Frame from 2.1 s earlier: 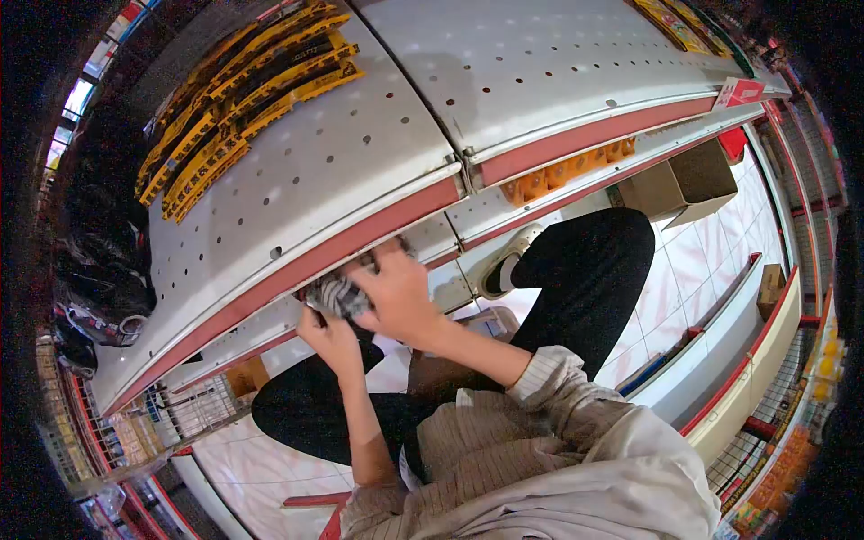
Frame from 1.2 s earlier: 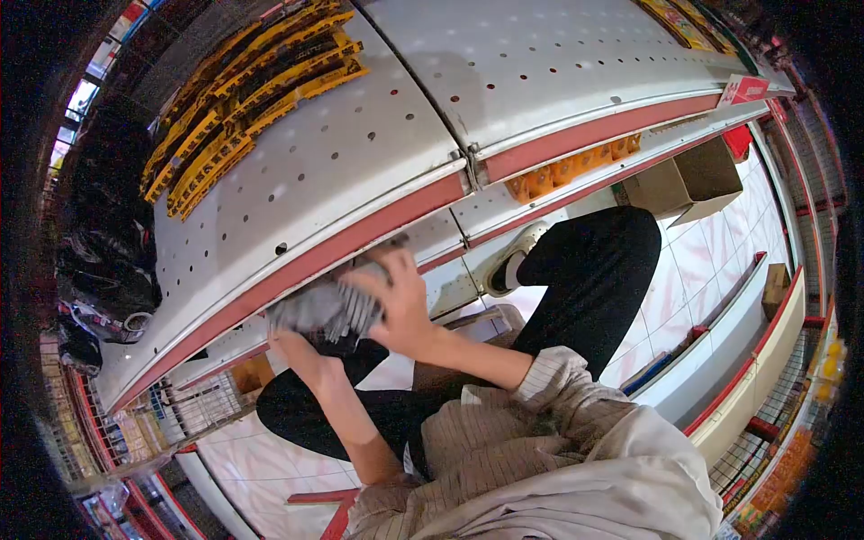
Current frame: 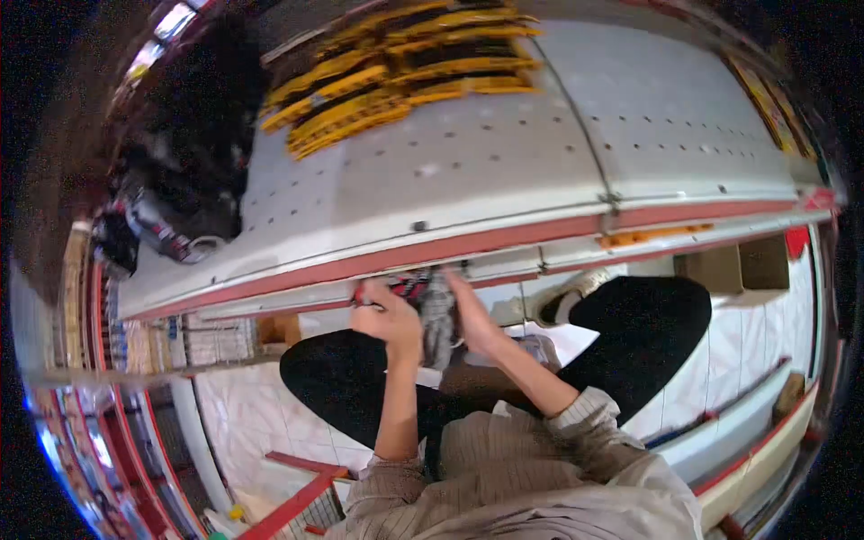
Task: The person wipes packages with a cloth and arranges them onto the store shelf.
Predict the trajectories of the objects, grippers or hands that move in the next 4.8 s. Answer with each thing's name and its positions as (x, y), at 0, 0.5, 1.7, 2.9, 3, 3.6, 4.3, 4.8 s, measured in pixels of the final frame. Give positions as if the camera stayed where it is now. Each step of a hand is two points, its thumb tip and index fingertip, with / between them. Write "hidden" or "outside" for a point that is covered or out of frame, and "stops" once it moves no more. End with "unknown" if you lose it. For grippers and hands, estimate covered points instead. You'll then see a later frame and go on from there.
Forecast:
grey checked cloth: (439, 317) (453, 298) (480, 275) (475, 279) (464, 271) (438, 284) (460, 282) (459, 349)
black coffee package: (394, 290) (371, 326) (152, 197) hidden hidden hidden hidden hidden
black coffee package: hidden hidden hidden (390, 284) (414, 286) (408, 282) (409, 298) (445, 293)
left hand: (368, 280)/(383, 290) (382, 322)/(350, 309) (166, 207)/(149, 183) (361, 273)/(347, 262) (412, 282)/(395, 267) (443, 293)/(440, 285) (391, 279)/(388, 269) (398, 275)/(403, 264)
right hand: (454, 268)/(434, 271) (463, 260)/(478, 255) (503, 230)/(507, 227) (487, 249)/(491, 237) (463, 277)/(466, 254) (462, 292)/(448, 268) (464, 286)/(462, 258) (463, 269)/(447, 265)

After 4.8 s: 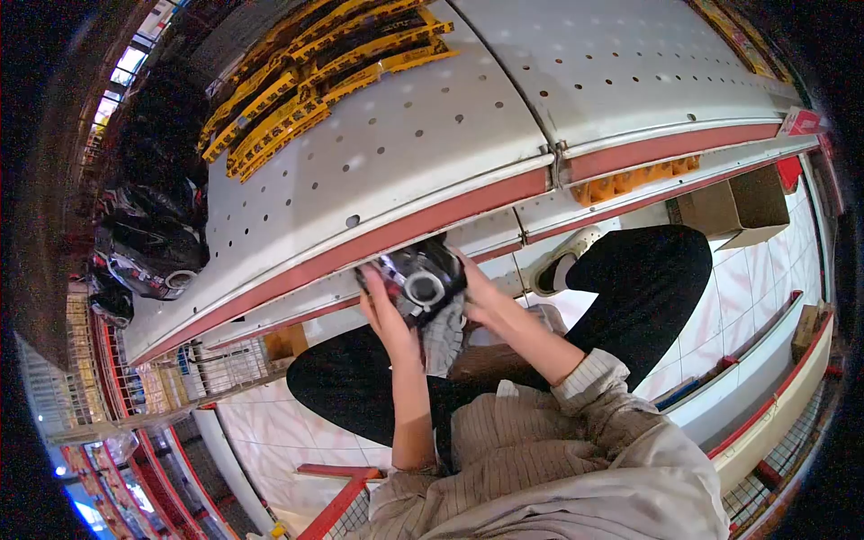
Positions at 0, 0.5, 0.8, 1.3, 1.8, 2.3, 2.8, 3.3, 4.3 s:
grey checked cloth: (445, 335) (434, 303) (399, 329) (460, 270) (463, 269) (465, 269) (464, 271) (460, 262) (479, 281)
black coffee package: (419, 281) (366, 293) (326, 312) (142, 415) (120, 272) hidden hidden hidden hidden
black coffee package: hidden hidden hidden hidden hidden hidden hidden (366, 285) (428, 290)
left hand: (365, 272)/(373, 259) (340, 302)/(339, 295) (306, 338)/(300, 327) (142, 439)/(146, 452) (141, 286)/(120, 275) (126, 339)/(109, 344) (251, 277)/(243, 274) (345, 274)/(339, 266) (389, 272)/(402, 279)
right hand: (435, 253)/(419, 252) (435, 251)/(424, 249) (394, 305)/(382, 301) (447, 229)/(452, 216) (451, 224)/(458, 212) (455, 224)/(463, 213) (445, 227)/(461, 211) (458, 237)/(462, 221) (452, 239)/(448, 234)

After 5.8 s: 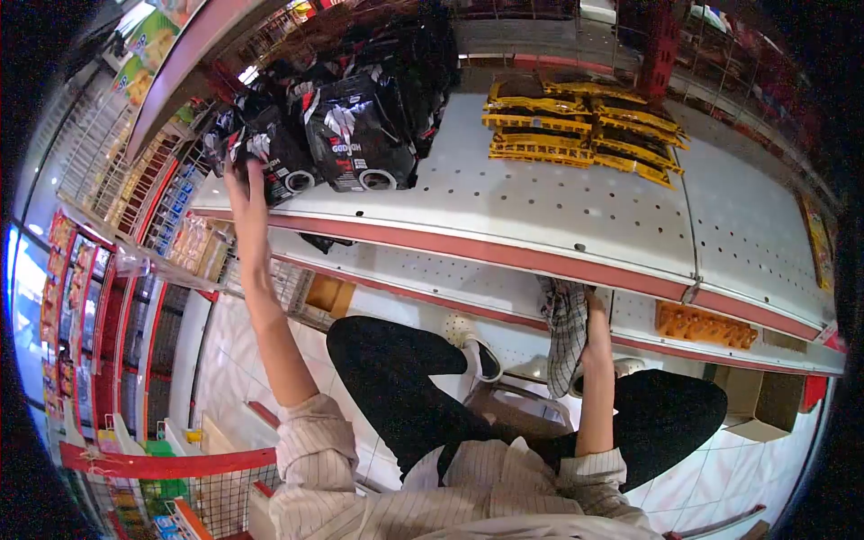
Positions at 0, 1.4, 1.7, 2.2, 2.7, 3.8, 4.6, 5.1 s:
grey checked cloth: (564, 328) (562, 329) (562, 330) (570, 336) (510, 302) (535, 351) (508, 346) (550, 324)
black coffee package: (275, 159) (298, 134) stops
black coffee package: hidden hidden hidden (464, 282) hidden (495, 321) (479, 303) (235, 266)
left hand: (257, 165)/(247, 152) (349, 248)/(341, 236) (398, 223)/(398, 207) (461, 285)/(462, 264) (497, 310)/(497, 299) (484, 295)/(481, 291) (484, 291)/(478, 291) (250, 286)/(235, 277)
right hand: (589, 293)/(572, 287) (587, 294)/(571, 287) (589, 292)/(572, 286) (602, 295)/(585, 287) (520, 328)/(520, 299) (548, 312)/(554, 293) (530, 321)/(518, 318) (594, 292)/(591, 290)

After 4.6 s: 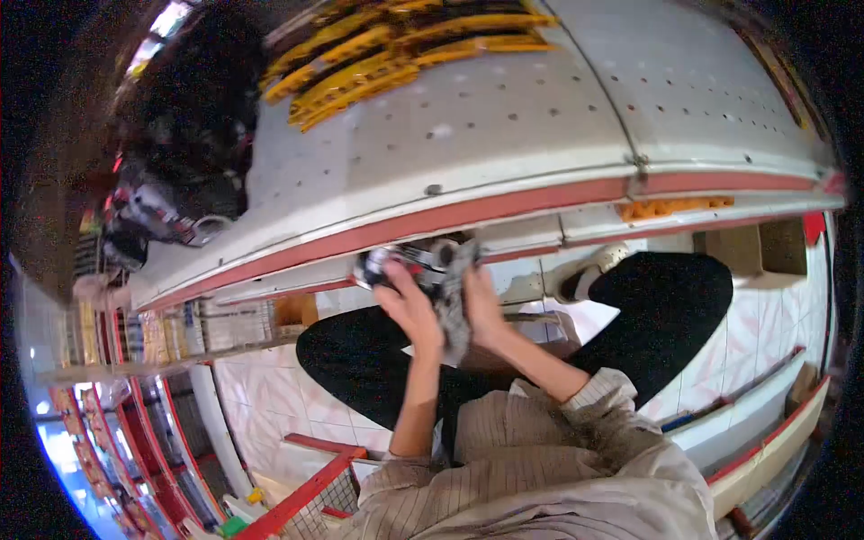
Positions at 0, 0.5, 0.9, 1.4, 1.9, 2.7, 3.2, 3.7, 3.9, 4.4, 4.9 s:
grey checked cloth: (455, 300) (491, 258) (491, 260) (492, 260) (499, 255) (495, 259) (485, 247) (512, 268) (513, 282) (465, 294) (440, 315)
black coffee package: (402, 270) (163, 363) (152, 245) (138, 229) (152, 241) stops
black coffee package: hidden hidden hidden hidden hidden (350, 262) (446, 262) (461, 271) (454, 277) (412, 264) (387, 271)
left hand: (390, 264)/(392, 261) (175, 380)/(165, 377) (129, 269)/(119, 262) (157, 237)/(127, 247) (221, 306)/(217, 304) (338, 249)/(328, 244) (453, 268)/(440, 248) (449, 271)/(444, 257) (428, 267)/(434, 250) (398, 275)/(384, 262) (377, 283)/(367, 273)
right hand: (465, 265)/(455, 264) (524, 206)/(523, 202) (523, 204)/(531, 203) (524, 204)/(524, 201) (532, 204)/(519, 198) (525, 207)/(523, 200) (476, 260)/(474, 225) (493, 236)/(493, 221) (498, 225)/(478, 225) (492, 235)/(454, 237) (448, 267)/(425, 270)

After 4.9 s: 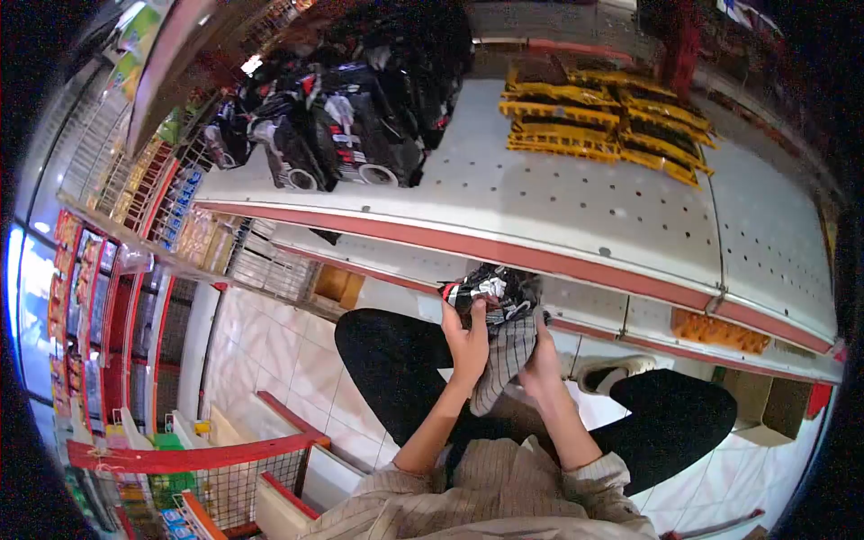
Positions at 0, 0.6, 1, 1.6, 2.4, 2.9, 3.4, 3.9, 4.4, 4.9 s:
grey checked cloth: (508, 351) (571, 316) (570, 317) (570, 321) (572, 319) (567, 321) (587, 311) (561, 354) (547, 367) hidden
black coffee package: (489, 294) (184, 170) (265, 94) hidden hidden hidden hidden hidden hidden hidden
black coffee package: hidden hidden hidden hidden (311, 232) (381, 260) (545, 311) (536, 317) (535, 306) (248, 295)
left hand: (477, 300)/(468, 288) (176, 192)/(174, 190) (269, 96)/(275, 84) (298, 83)/(305, 74) (316, 223)/(296, 224) (382, 251)/(356, 243) (548, 311)/(538, 301) (530, 297)/(523, 286) (530, 308)/(521, 291) (276, 293)/(231, 291)
right hand: (535, 314)/(511, 309) (607, 284)/(598, 273) (606, 288)/(595, 279) (606, 292)/(597, 283) (607, 286)/(598, 278) (603, 290)/(600, 282) (563, 304)/(575, 289) (583, 302)/(578, 298) (574, 311)/(547, 299) unknown

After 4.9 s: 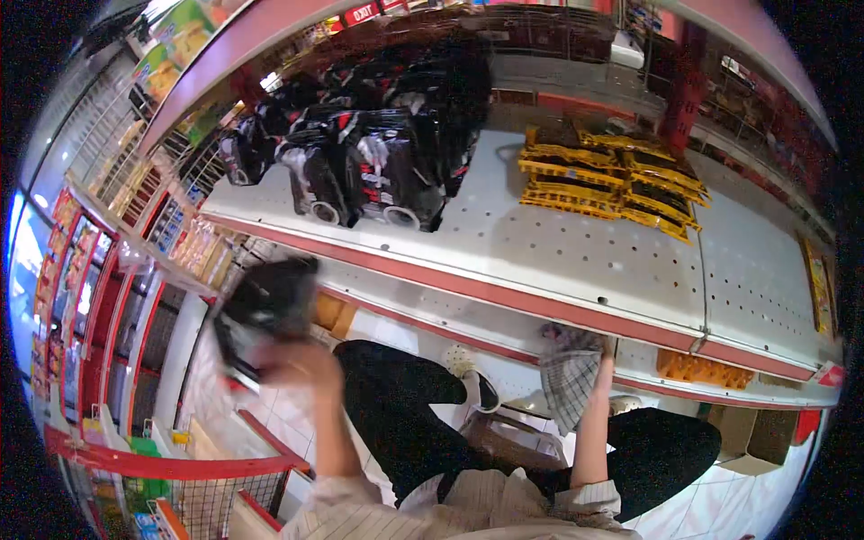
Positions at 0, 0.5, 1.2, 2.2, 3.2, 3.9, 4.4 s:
black coffee package: (317, 180) (317, 180) (317, 180) (279, 154) (314, 161) (327, 158) (335, 157)
black coffee package: (267, 317) (286, 133) hidden hidden hidden hidden hidden
black coffee package: (394, 173) (394, 173) (394, 173) (394, 173) (394, 173) (358, 189) (276, 149)
left hand: (296, 319)/(250, 311) (288, 164)/(275, 140) (291, 120)/(312, 111) (293, 174)/(262, 166) (339, 180)/(296, 151) (403, 221)/(310, 182) (301, 169)/(262, 149)

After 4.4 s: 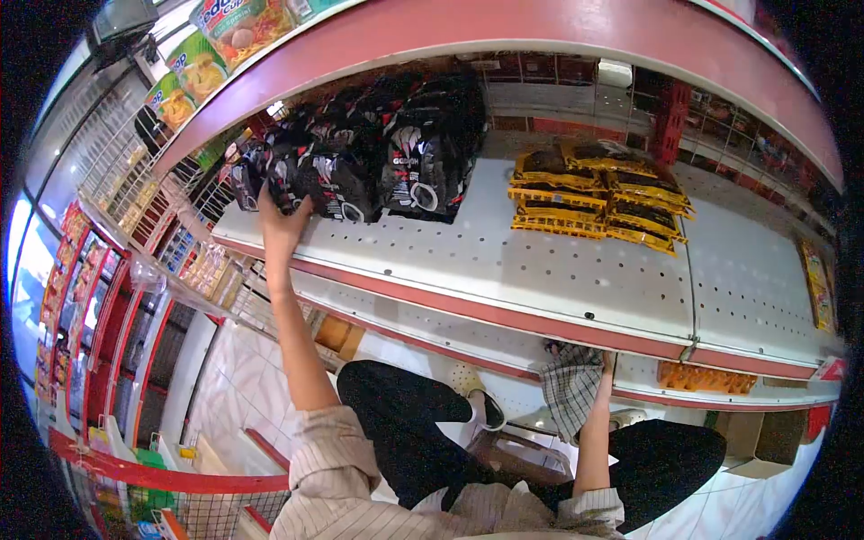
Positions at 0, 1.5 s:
left hand: (309, 198)/(272, 179) (371, 198)/(313, 178)

